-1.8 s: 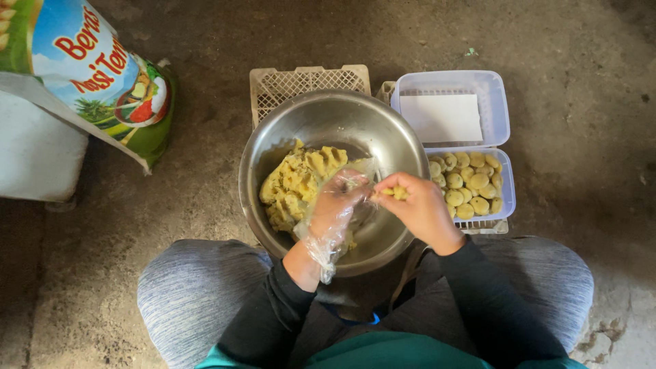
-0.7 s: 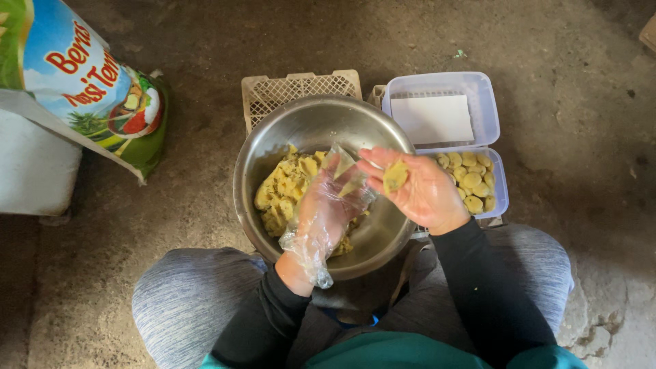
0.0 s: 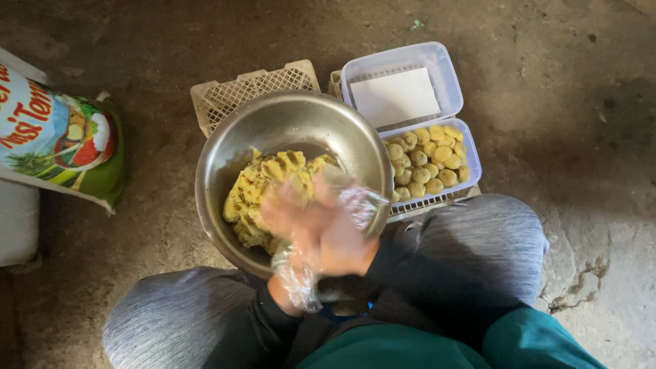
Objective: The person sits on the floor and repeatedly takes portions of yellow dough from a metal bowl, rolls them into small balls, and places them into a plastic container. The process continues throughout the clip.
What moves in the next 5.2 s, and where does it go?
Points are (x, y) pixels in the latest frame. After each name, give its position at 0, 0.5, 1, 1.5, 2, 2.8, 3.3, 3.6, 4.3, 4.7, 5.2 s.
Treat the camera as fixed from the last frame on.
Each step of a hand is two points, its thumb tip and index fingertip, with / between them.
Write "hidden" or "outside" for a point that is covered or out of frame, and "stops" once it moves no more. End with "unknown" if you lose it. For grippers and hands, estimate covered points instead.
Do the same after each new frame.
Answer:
small yellow dough ball: hidden hidden (317, 220) (298, 216) (403, 165) hidden hidden hidden hidden hidden hidden
small yellow dough ball: hidden hidden hidden hidden hidden hidden hidden (338, 192) (370, 169) (349, 177) (331, 190)
left hand: (267, 210)/(269, 165) (312, 208)/(326, 180) (275, 184)/(307, 146) (266, 174)/(294, 151) (275, 172)/(295, 160) (289, 176)/(295, 170) (292, 174)/(298, 169) (319, 178)/(325, 176) (318, 189)/(327, 179) (326, 192)/(335, 181) (318, 191)/(315, 184)
right hand: (283, 236)/(265, 193) (296, 211)/(279, 170) (304, 214)/(286, 188) (305, 229)/(294, 206) (400, 167)/(404, 156) (327, 231)/(332, 210) (339, 204)/(339, 198) (339, 184)/(333, 178) (371, 141)/(359, 149) (369, 154)/(348, 174) (319, 208)/(310, 177)

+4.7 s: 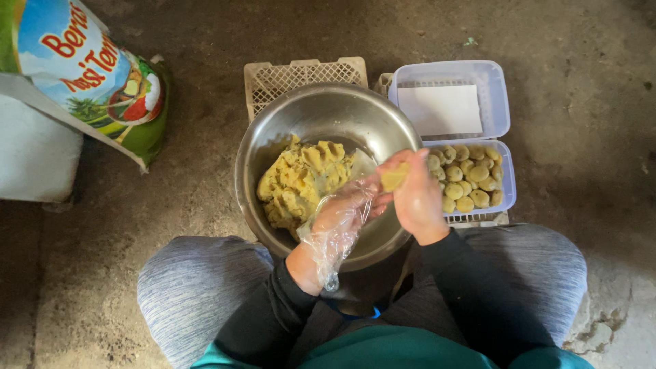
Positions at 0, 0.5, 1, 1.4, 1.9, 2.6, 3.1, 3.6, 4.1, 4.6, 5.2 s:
small yellow dough ball: (395, 177) (377, 186) (425, 172) (421, 178) (412, 181) hidden hidden (357, 224) (337, 219) (453, 172) hidden
left hand: (368, 188)/(377, 180) (360, 186)/(358, 178) (347, 177)/(349, 166) (306, 154)/(307, 131) (329, 167)/(349, 157) (339, 203)/(371, 169) (353, 193)/(373, 167) (329, 182)/(352, 149) (307, 165)/(332, 147) (301, 161)/(321, 148) (303, 168)/(314, 159)
right hand: (420, 158)/(394, 174) (362, 202)/(359, 170) (406, 164)/(405, 168) (407, 173)/(399, 172) (439, 144)/(418, 169) (339, 237)/(326, 190) (352, 196)/(349, 154) (349, 226)/(331, 182) (345, 226)/(342, 204) (448, 172)/(458, 163) (362, 171)/(350, 154)

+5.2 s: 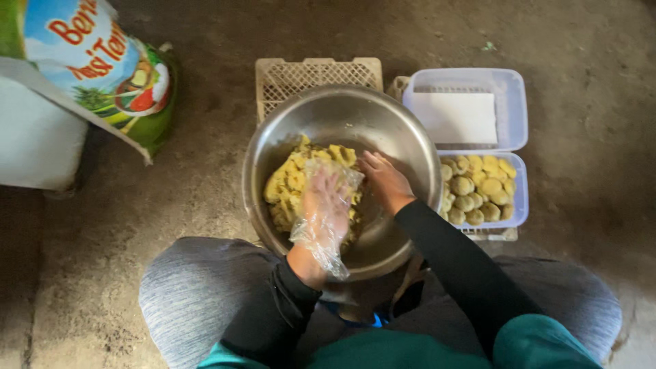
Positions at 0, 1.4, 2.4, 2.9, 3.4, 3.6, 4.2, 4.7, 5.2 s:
small yellow dough ball: hidden (397, 190) (434, 189) (456, 188) (455, 190) hidden hidden hidden hidden
left hand: (314, 172)/(325, 163) (375, 190)/(374, 188) (380, 206)/(383, 180) (377, 198)/(390, 183) (367, 186)/(394, 176) (373, 184)/(408, 182) (350, 196)/(375, 173) (377, 215)/(379, 183) (341, 223)/(352, 187)
right hand: (372, 176)/(360, 158) (394, 197)/(389, 176) (471, 159)/(453, 196) (471, 156)/(456, 174) (468, 169)/(450, 170) (464, 215)/(450, 223) (363, 241)/(347, 202) (359, 234)/(339, 200) (369, 234)/(352, 199)

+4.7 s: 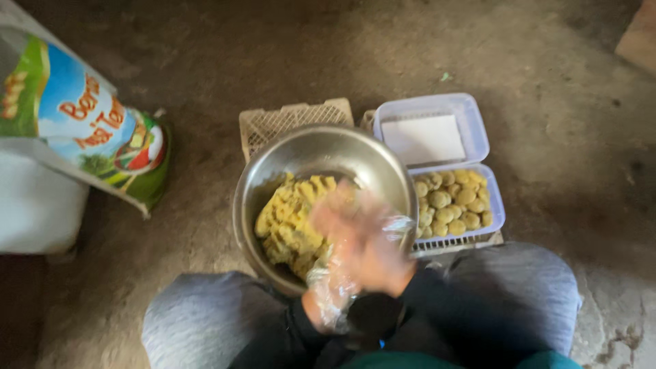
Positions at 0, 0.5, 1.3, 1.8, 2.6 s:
small yellow dough ball: hidden hidden (332, 231) (429, 175) hidden
left hand: (343, 225)/(345, 198) (313, 238)/(318, 203) (290, 195)/(310, 181) (294, 197)/(318, 185) (305, 193)/(319, 187)
right hand: (327, 244)/(306, 214) (339, 245)/(320, 214) (332, 245)/(328, 222) (433, 178)/(430, 171) (350, 195)/(351, 191)

